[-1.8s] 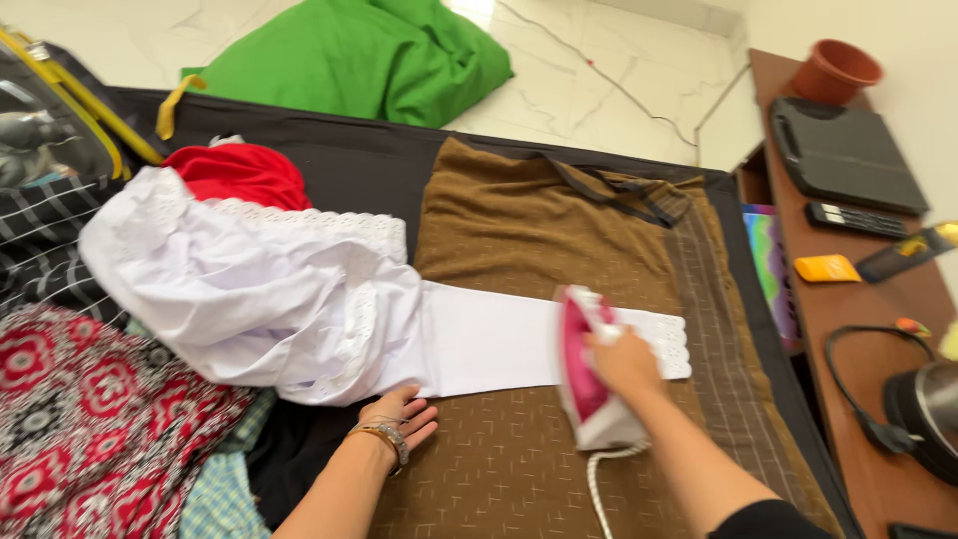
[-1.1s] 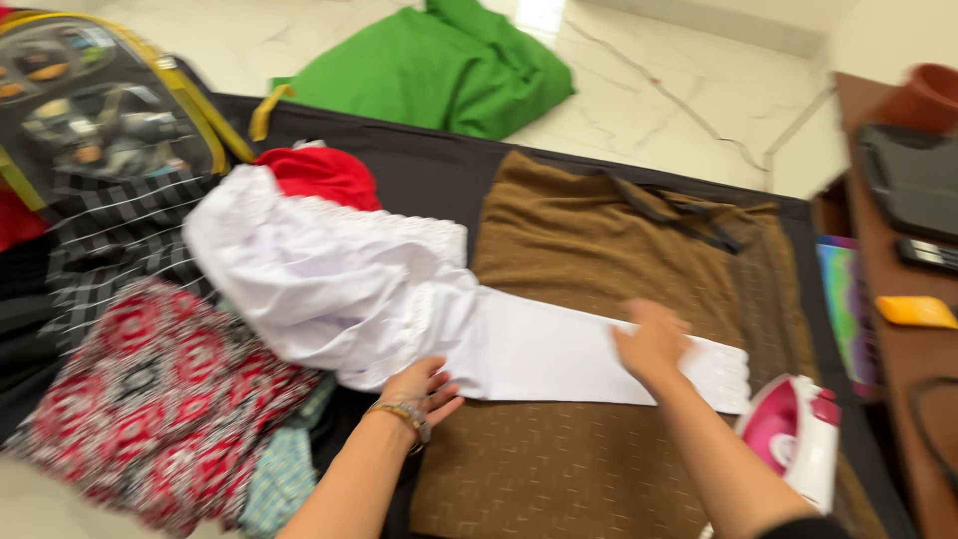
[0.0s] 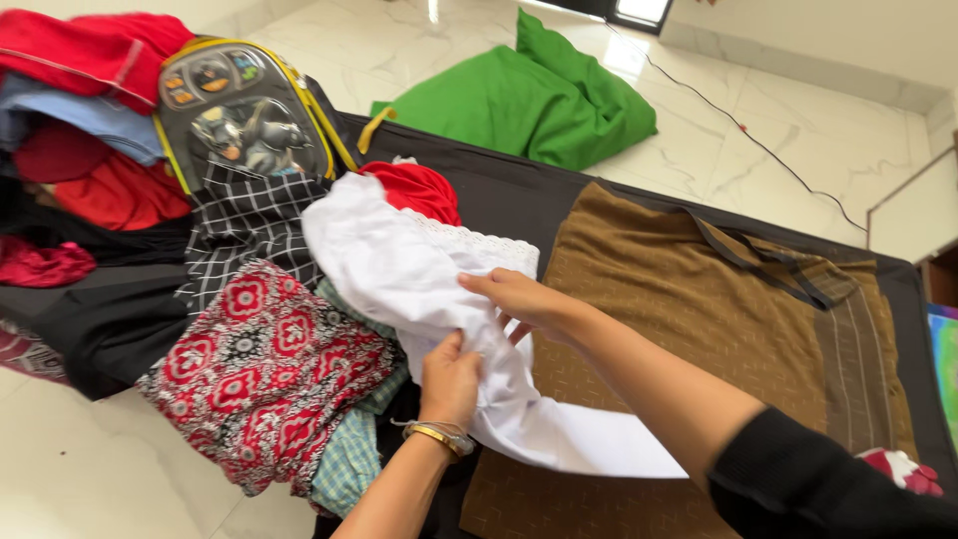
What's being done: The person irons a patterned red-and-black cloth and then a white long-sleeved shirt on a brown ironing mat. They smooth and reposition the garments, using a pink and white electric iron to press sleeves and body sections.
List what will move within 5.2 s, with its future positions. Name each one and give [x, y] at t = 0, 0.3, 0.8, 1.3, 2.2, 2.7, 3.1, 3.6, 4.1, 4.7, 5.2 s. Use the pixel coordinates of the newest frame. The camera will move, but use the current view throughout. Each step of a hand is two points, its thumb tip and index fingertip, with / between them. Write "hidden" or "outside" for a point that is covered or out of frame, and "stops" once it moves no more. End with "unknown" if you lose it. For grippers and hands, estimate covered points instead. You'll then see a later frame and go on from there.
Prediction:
white long-sleeved shirt with lace trim: [442, 307] [494, 286] [600, 276] [541, 351] [608, 184] [527, 235] [495, 294] [512, 292] [490, 300] [501, 284] [499, 315]
left hand: [479, 357]/[489, 336] [566, 342]/[550, 320] [627, 288]/[637, 305] [513, 320]/[526, 320] [506, 67]/[573, 71] [417, 248]/[449, 238] [480, 391]/[461, 368] [472, 332]/[456, 335] [471, 359]/[441, 364] [474, 321]/[466, 318] [504, 425]/[470, 396]
right hand: [468, 281]/[480, 295] [536, 238]/[546, 240] [705, 82]/[671, 101] [575, 346]/[560, 312] [815, 223]/[799, 211] [795, 299]/[781, 290] [712, 405]/[712, 400] [757, 315]/[751, 315] [738, 380]/[745, 360] [803, 327]/[799, 325] [785, 399]/[795, 409]

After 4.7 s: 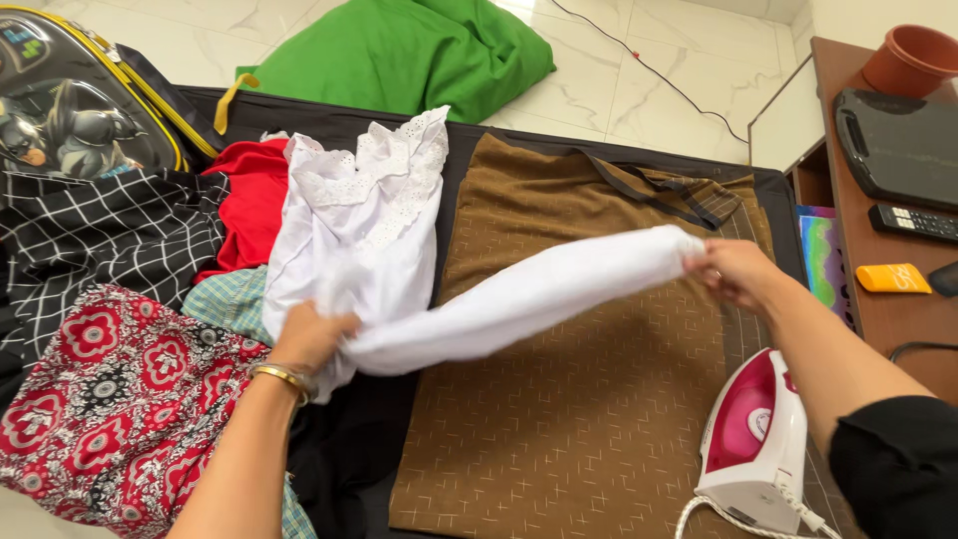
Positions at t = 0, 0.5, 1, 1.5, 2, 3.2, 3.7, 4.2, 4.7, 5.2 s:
pink and white electric iron: [756, 439] [756, 439] [747, 440] [666, 401] [660, 394] [619, 408] [587, 424] [547, 401] [467, 399] [487, 418]
white long-sleeved shirt with lace trim: [382, 277] [389, 309] [382, 315] [376, 315] [380, 313] [384, 313] [377, 313] stops
left hand: [357, 324]/[352, 320] [410, 426]/[374, 400] [412, 450]/[380, 428] [404, 453]/[380, 429] [405, 458]/[379, 417] [405, 454]/[375, 429] [396, 433]/[366, 431] [395, 438]/[365, 432] stops
right hand: [688, 264]/[685, 262] [680, 334]/[690, 341] [752, 382]/[826, 385] [660, 353]/[692, 327] [653, 344]/[691, 342] [630, 377]/[634, 362] [629, 396]/[624, 377] [596, 367]/[593, 344] [518, 369]/[514, 355] [562, 370]/[568, 363]

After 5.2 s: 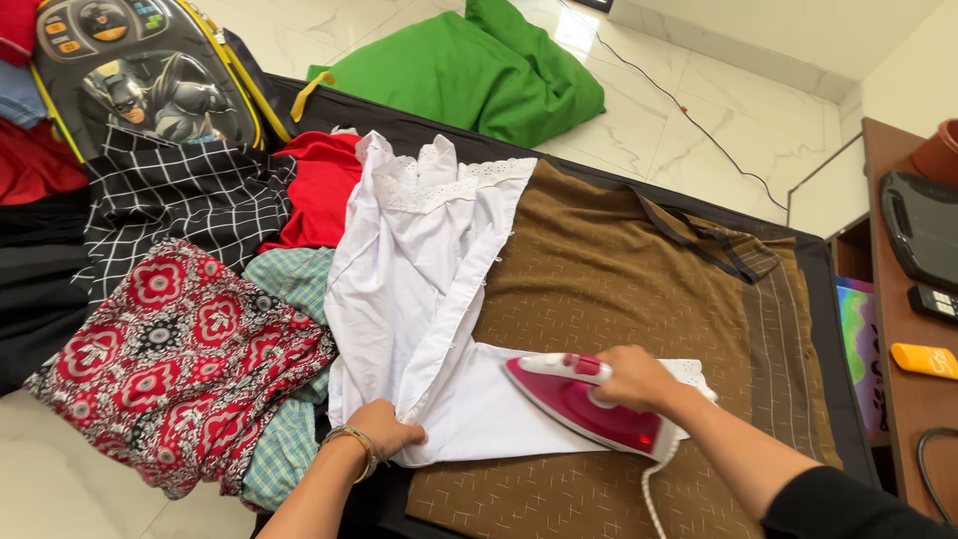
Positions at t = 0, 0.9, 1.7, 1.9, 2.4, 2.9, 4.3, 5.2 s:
pink and white electric iron: [594, 401] [525, 421] [562, 436] [582, 438] [619, 410] [573, 393] [555, 433] [773, 470]
left hand: [421, 439]/[391, 428] [416, 454]/[391, 421] [397, 434]/[387, 428] [399, 434]/[388, 428] [398, 438]/[387, 431] [396, 437]/[385, 427] [399, 429]/[388, 421] [387, 362]/[384, 391]
right hand: [598, 393]/[603, 388] [537, 417]/[531, 405] [574, 433]/[559, 417] [590, 440]/[585, 427] [613, 410]/[612, 394] [572, 388]/[569, 372] [544, 427]/[543, 409] [673, 398]/[721, 369]

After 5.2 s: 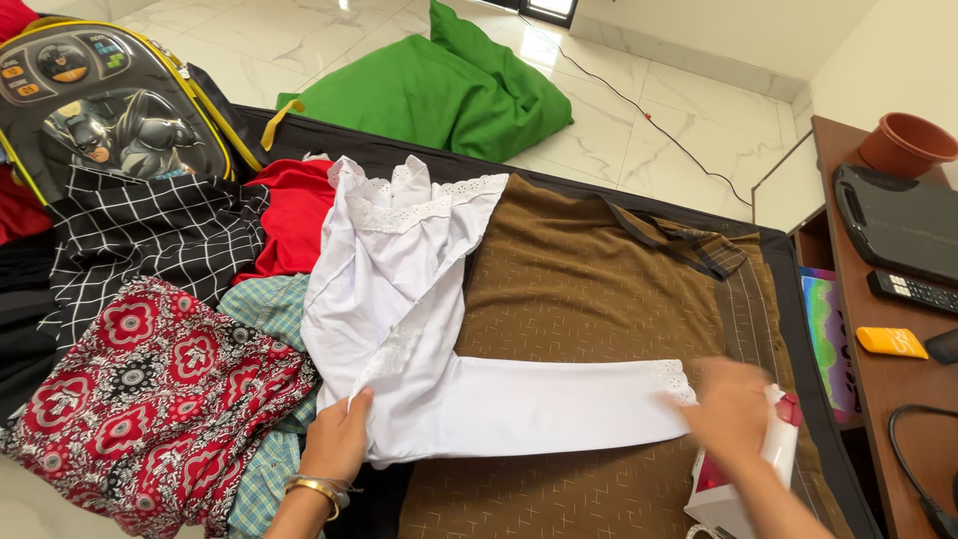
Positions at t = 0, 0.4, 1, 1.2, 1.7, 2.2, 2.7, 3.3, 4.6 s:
white long-sleeved shirt with lace trim: [401, 322] [389, 311] [367, 335] [349, 340] [524, 238] [504, 305] [483, 319] [451, 338] [465, 343]
left hand: [367, 391]/[367, 421] [360, 437]/[346, 393] [280, 407]/[316, 407] [235, 423]/[277, 409] [351, 308]/[336, 245] [390, 329]/[370, 355] [326, 337]/[375, 341] [317, 368]/[358, 359] [377, 467]/[388, 478]
right hand: [655, 402]/[700, 370] [543, 416]/[544, 404] [425, 301]/[438, 329] [412, 256]/[380, 283] [694, 167]/[677, 153] [539, 452]/[559, 423] [602, 523]/[599, 518] [582, 297]/[570, 296] [581, 276]/[579, 278]

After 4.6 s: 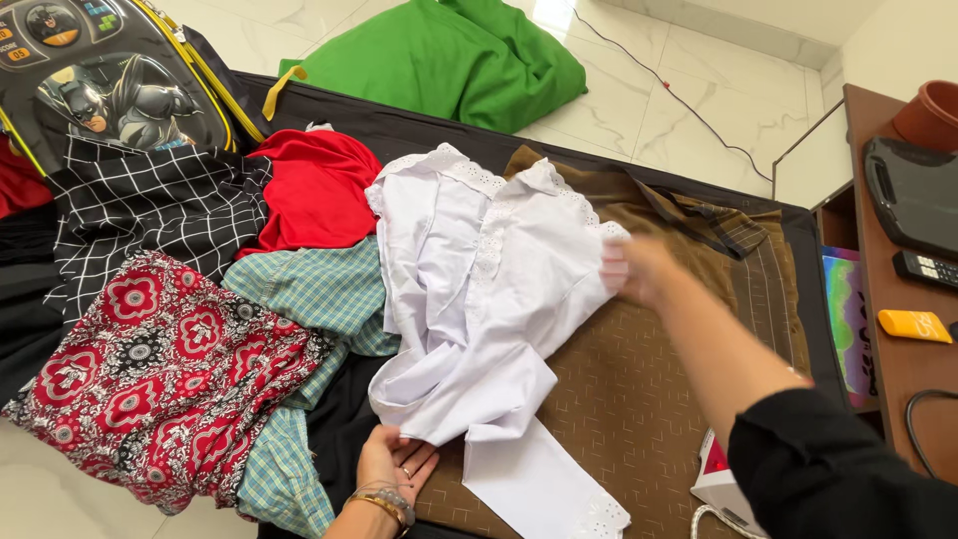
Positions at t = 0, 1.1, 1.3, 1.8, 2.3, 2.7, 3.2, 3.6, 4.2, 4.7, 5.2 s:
pink and white electric iron: [724, 472] [724, 472] [724, 472] [724, 472] [724, 472] [724, 472] [724, 472] [724, 472] [797, 474] [622, 432] [586, 424]
white long-sleeved shirt with lace trim: [486, 307] [495, 318] [492, 315] [500, 323] [514, 329] [507, 331] [508, 330] [512, 329] [508, 325] [492, 329] [498, 336]
left hand: [396, 423]/[407, 434] [435, 431]/[432, 430] [411, 432]/[417, 432] [452, 439]/[443, 438] [457, 499]/[431, 469] [417, 444]/[419, 449] [422, 458]/[412, 461] [409, 461]/[396, 474] [382, 396]/[366, 413] [381, 404]/[369, 415] [397, 426]/[363, 435]
right hand: [610, 243]/[607, 245] [638, 245]/[645, 242] [665, 261]/[665, 261] [572, 481]/[578, 449] outside [632, 311]/[628, 315] [669, 337]/[680, 326] [619, 360]/[626, 363] [770, 425]/[815, 435] [608, 381]/[606, 348] [609, 364]/[601, 340]

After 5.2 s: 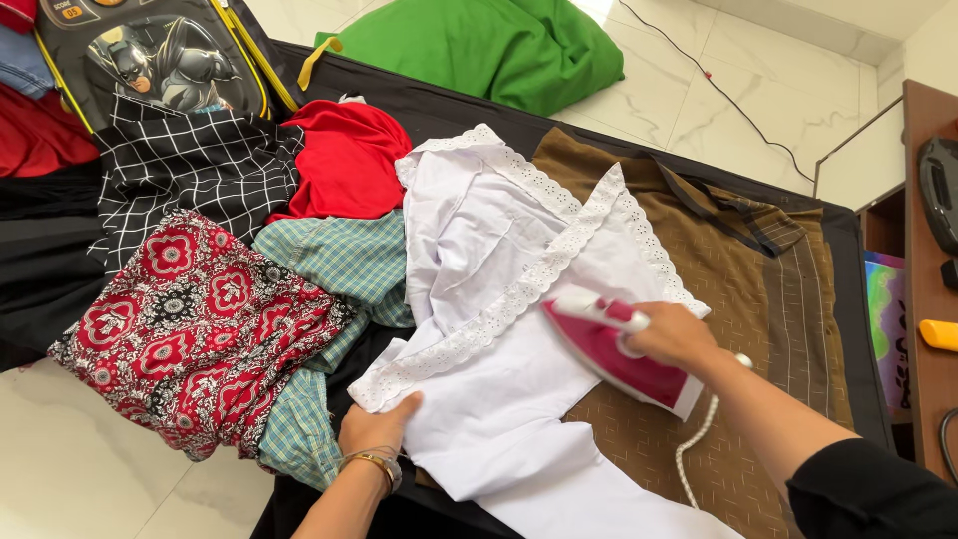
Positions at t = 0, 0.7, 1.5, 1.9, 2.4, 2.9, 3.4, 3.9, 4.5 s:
pink and white electric iron: [626, 350] [530, 364] [547, 351] [490, 391] [480, 404] [505, 389] [604, 321] [576, 331] [630, 319]
white long-sleeved shirt with lace trim: [516, 314] [512, 296] [513, 302] [513, 299] [517, 302] [520, 301] [511, 306] [503, 301] [508, 307]
left hand: [415, 394]/[381, 402] [435, 466]/[407, 437] [434, 470]/[403, 448] [428, 468]/[415, 453] [399, 440]/[394, 450] [363, 384]/[356, 396] [421, 384]/[370, 369] [404, 368]/[394, 371] [433, 382]/[390, 373]
right hand: [626, 346]/[619, 324] [566, 350]/[551, 333] [584, 353]/[567, 328] [548, 375]/[514, 363] [537, 389]/[508, 377] [554, 383]/[535, 372] [621, 332]/[617, 309] [583, 345]/[583, 329] [631, 326]/[641, 312]

